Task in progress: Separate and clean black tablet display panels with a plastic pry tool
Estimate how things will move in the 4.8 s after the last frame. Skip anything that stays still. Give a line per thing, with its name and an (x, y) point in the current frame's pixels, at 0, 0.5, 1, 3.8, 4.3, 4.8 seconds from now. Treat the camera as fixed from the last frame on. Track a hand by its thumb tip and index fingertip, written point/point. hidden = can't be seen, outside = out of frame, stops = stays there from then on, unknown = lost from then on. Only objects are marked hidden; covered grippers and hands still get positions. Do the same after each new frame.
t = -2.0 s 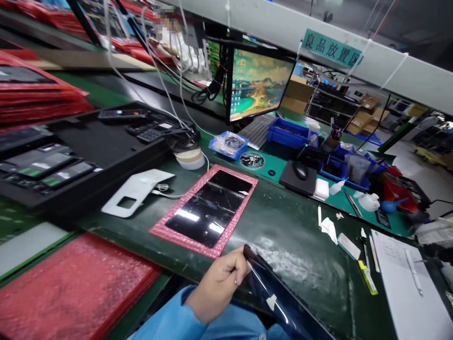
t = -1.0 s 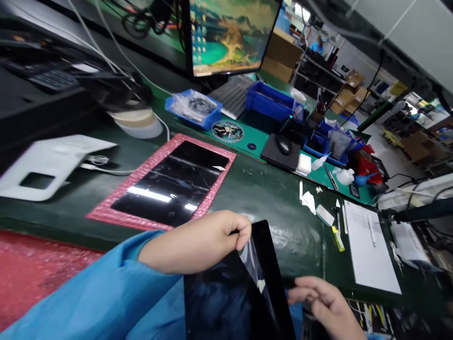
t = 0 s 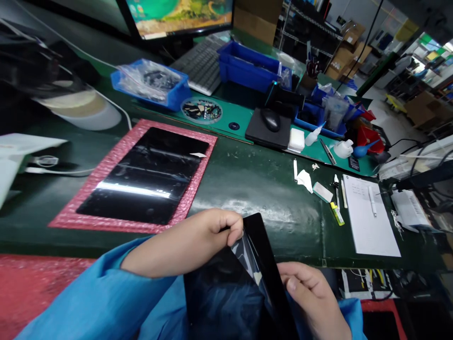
black tablet display panel with clear film: (239, 291) (239, 289) (250, 295) (271, 281) (269, 282) (265, 273)
left hand: (225, 240)/(223, 245) (228, 240)/(219, 249) (229, 246)/(220, 259) unknown
right hand: (284, 281)/(271, 269) (280, 272)/(268, 274) (280, 261)/(269, 271) (343, 247)/(311, 243) (338, 242)/(309, 237) (340, 242)/(332, 233)

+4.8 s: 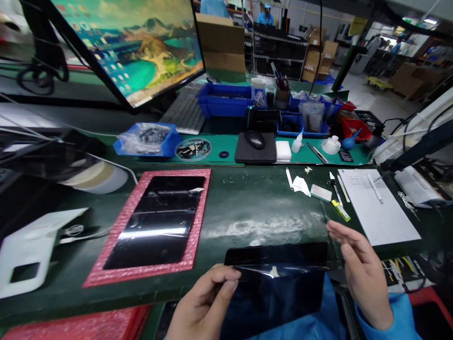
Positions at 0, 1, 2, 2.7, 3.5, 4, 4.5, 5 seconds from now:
left hand: (237, 277)/(235, 277) (246, 279)/(247, 283) (245, 277)/(247, 280) (245, 279)/(246, 281) (247, 282)/(250, 282) (245, 283)/(247, 286) stops
right hand: (342, 239)/(334, 231) (292, 272)/(285, 286) (292, 270)/(290, 281) (295, 269)/(291, 282) (300, 265)/(296, 277) (299, 268)/(293, 275) (298, 270)/(292, 284) (298, 268)/(293, 280)

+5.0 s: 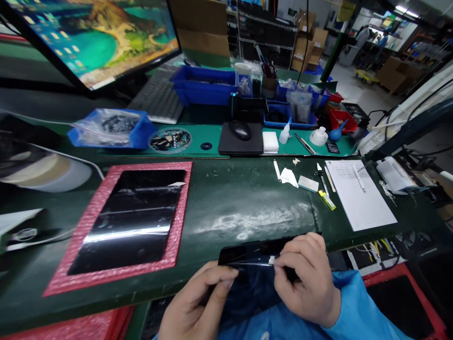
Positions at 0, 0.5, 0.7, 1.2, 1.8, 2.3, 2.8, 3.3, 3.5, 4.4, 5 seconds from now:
black tablet display panel with clear film: (260, 279) (261, 278) (261, 278) (261, 278) (261, 277) (262, 272) (263, 272) (264, 276) (265, 276) (264, 265) (281, 283)
right hand: (284, 256)/(278, 268) (283, 257)/(278, 268) (283, 257)/(279, 270) (284, 258)/(278, 269) (284, 257)/(278, 266) (288, 258)/(280, 268) (292, 262)/(280, 274) (284, 262)/(271, 277) (287, 262)/(272, 275) (303, 282)/(297, 299) (356, 242)/(358, 248)

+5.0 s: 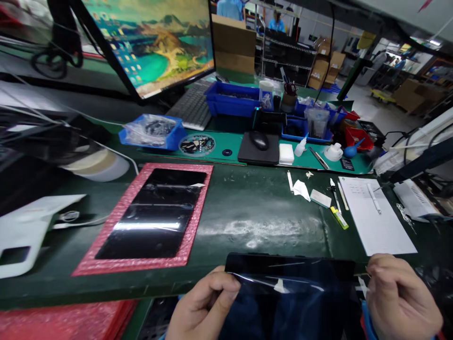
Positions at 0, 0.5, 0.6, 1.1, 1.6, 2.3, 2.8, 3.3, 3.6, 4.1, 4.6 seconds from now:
black tablet display panel with clear film: (290, 302) (291, 300) (292, 300) (294, 303) (297, 303) (293, 297) (289, 300) (289, 301) (287, 301) (286, 301) (278, 295)
left hand: (235, 285)/(234, 295) (242, 280)/(237, 291) (240, 279)/(236, 290) (240, 275)/(235, 283) (240, 273)/(236, 279) (236, 271)/(233, 246) (238, 272)/(239, 247) (243, 267)/(251, 258) (243, 268)/(253, 257) (242, 266)/(251, 262) (247, 261)/(257, 249)
right hand: (373, 268)/(374, 276) (349, 248)/(334, 255) (349, 250)/(335, 262) (354, 254)/(340, 271) (357, 259)/(342, 275) (353, 257)/(337, 274) (334, 270)/(333, 272) (335, 264)/(333, 271) (337, 262)/(334, 272) (334, 262)/(331, 271) (329, 249)/(326, 243)

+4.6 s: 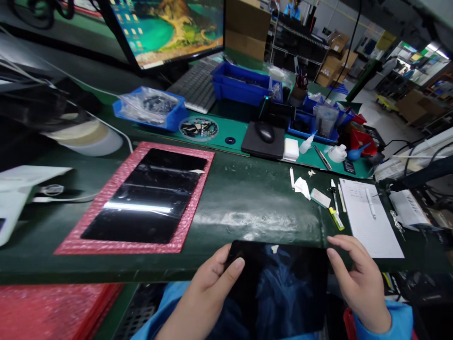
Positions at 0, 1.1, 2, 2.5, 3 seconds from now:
black tablet display panel with clear film: (275, 291) (269, 291) (270, 290) (266, 274) hidden
left hand: (246, 255)/(255, 243) (259, 257)/(268, 244) (262, 257)/(270, 246) (243, 254)/(254, 242) unknown
right hand: (327, 249)/(324, 243) (277, 234)/(271, 240) (279, 232)/(276, 246) (311, 208)/(307, 212) (306, 172)/(310, 167)

